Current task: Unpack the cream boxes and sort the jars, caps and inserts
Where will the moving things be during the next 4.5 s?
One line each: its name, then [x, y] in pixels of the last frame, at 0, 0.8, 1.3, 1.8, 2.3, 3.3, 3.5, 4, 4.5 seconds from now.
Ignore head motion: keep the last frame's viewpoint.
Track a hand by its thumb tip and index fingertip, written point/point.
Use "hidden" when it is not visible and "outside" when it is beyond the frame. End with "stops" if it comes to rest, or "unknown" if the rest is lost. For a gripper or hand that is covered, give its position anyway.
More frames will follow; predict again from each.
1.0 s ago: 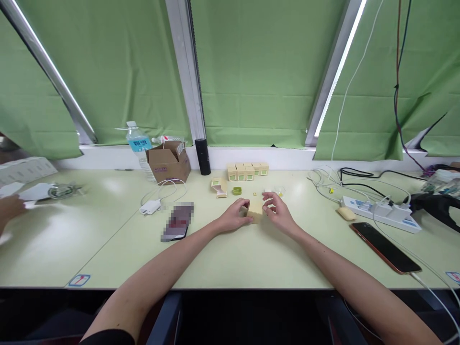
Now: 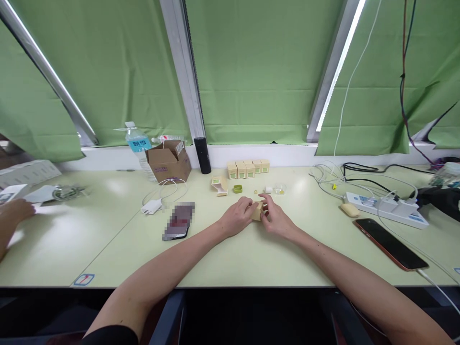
left hand: [251, 216]/[259, 207] [255, 217]/[254, 201] [253, 218]/[253, 201] [251, 211]/[248, 197] [250, 209]/[253, 196] [248, 215]/[253, 194] [248, 217]/[256, 195] [248, 221]/[260, 199] [250, 221]/[264, 203]
right hand: [260, 216]/[257, 197] [261, 212]/[263, 195] [264, 211]/[265, 195] [270, 201]/[273, 190] [270, 197]/[268, 193] [265, 203]/[261, 205] [263, 202]/[267, 211] [259, 211]/[260, 209] [261, 208]/[263, 212]

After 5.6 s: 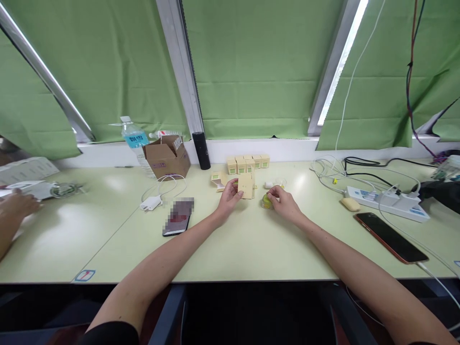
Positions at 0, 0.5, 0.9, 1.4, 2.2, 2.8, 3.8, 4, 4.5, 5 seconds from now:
cream cardboard box: [246, 186] [259, 189] [261, 189] [259, 191] [258, 192] [260, 193] [259, 201] [260, 197] [266, 204] [198, 173]
left hand: [243, 191]/[240, 180] [255, 202]/[250, 188] [262, 210]/[255, 187] [260, 213]/[250, 188] [256, 209]/[248, 187] [259, 209]/[252, 188] [264, 217]/[253, 186] [259, 206]/[253, 188] [257, 200]/[249, 209] [192, 177]/[190, 181]
right hand: [269, 195]/[269, 196] [268, 194]/[256, 190] [269, 195]/[257, 188] [267, 199]/[257, 192] [260, 200]/[258, 192] [264, 193]/[264, 192] [264, 193]/[263, 187] [265, 194]/[263, 189] [263, 197]/[264, 192] [269, 190]/[268, 188]

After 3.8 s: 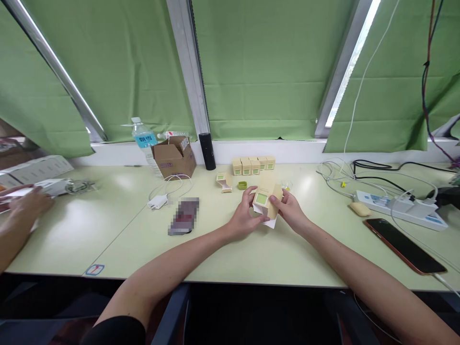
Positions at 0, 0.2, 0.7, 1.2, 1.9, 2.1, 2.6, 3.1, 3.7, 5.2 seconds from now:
cream cardboard box: [267, 203] [268, 199] [274, 206] [204, 173] [211, 184] stops
small green jar: hidden hidden hidden [273, 204] [273, 204] [272, 203] [268, 207] [271, 197] [250, 192] [252, 194]
clear plastic cover: hidden hidden hidden hidden [273, 209] [271, 209] [265, 211] [265, 209] [265, 209] [299, 188]
left hand: [269, 219]/[258, 188] [264, 207]/[258, 190] [262, 202]/[254, 211] [197, 177]/[196, 181] [207, 177]/[204, 181] [231, 190]/[231, 193] [266, 217]/[263, 202] [268, 218]/[265, 206] [252, 192]/[249, 187] [255, 194]/[249, 191]
right hand: [270, 195]/[269, 189] [270, 196]/[269, 190] [269, 199]/[270, 194] [275, 192]/[273, 190] [279, 191]/[279, 188] [274, 198]/[274, 194] [270, 202]/[268, 204] [273, 193]/[274, 197] [267, 211]/[265, 209] [305, 185]/[300, 181]

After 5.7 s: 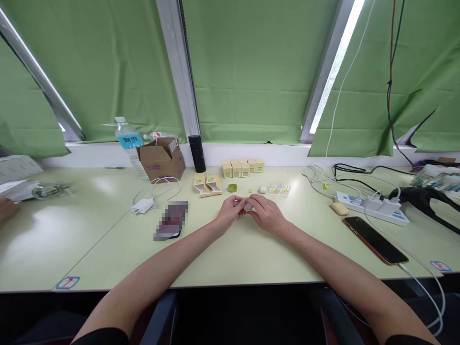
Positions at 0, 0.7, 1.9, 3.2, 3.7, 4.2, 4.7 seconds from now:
small green jar: [244, 204] [245, 204] [243, 201] [247, 201] [253, 203] stops
small white cap: [248, 206] [251, 207] [266, 179] [262, 189] stops
left hand: [249, 198]/[244, 203] [252, 207]/[250, 205] [245, 208]/[244, 198] [247, 207]/[247, 196] [250, 204]/[248, 204] [248, 205]/[244, 207] [246, 205]/[248, 208]
right hand: [249, 210]/[243, 201] [253, 209]/[247, 203] [266, 180]/[264, 175] [249, 209]/[243, 195] [252, 210]/[252, 199] [249, 212]/[250, 202] [247, 212]/[250, 201]

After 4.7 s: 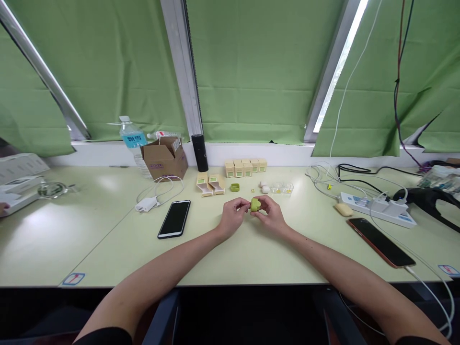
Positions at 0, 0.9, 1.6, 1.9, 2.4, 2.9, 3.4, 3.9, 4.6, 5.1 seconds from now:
small green jar: [255, 205] [254, 202] [252, 203] [254, 202] [251, 205] [248, 211] [247, 208] [247, 207] [239, 187] [236, 188]
tiny yellow-green insert: hidden hidden hidden hidden hidden [251, 205] [257, 190] [248, 188] hidden hidden
left hand: [249, 205]/[251, 207] [249, 203]/[249, 205] [248, 205]/[250, 207] [251, 208]/[250, 198] [252, 212]/[252, 202] [255, 221]/[253, 208] [250, 213]/[247, 205] [249, 213]/[247, 206] [230, 191]/[230, 188] [225, 192]/[224, 191]
right hand: [250, 211]/[253, 201] [249, 208]/[251, 197] [250, 210]/[249, 197] [251, 209]/[254, 198] [256, 209]/[250, 205] [255, 211]/[252, 215] [260, 190]/[258, 192] [250, 190]/[249, 191] [243, 189]/[242, 187] [238, 191]/[239, 187]

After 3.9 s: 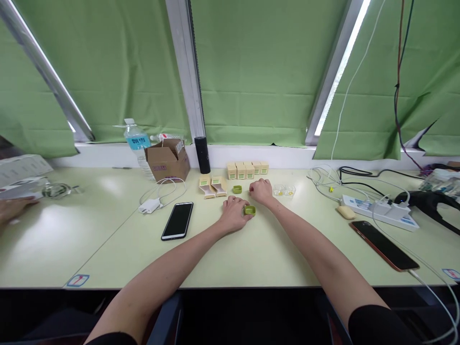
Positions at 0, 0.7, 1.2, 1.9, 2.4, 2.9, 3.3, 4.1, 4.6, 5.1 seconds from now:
small green jar: [249, 210] [241, 189] [238, 190] [238, 190] [242, 190] hidden hidden [239, 190] stops
left hand: [252, 215]/[250, 208] [232, 193]/[232, 190] [227, 195]/[226, 193] [236, 195]/[235, 185] [242, 193]/[244, 185] [245, 191]/[247, 194] [245, 192]/[246, 192] [244, 222]/[248, 223] [244, 221]/[249, 222] [242, 216]/[247, 217]
right hand: [252, 192]/[251, 194] [245, 192]/[245, 189] [240, 193]/[242, 189] [258, 192]/[255, 194] [257, 193]/[254, 194] [255, 190]/[254, 193] [252, 190]/[251, 192] [261, 178]/[258, 173] [254, 179]/[250, 170] [254, 176]/[250, 169]

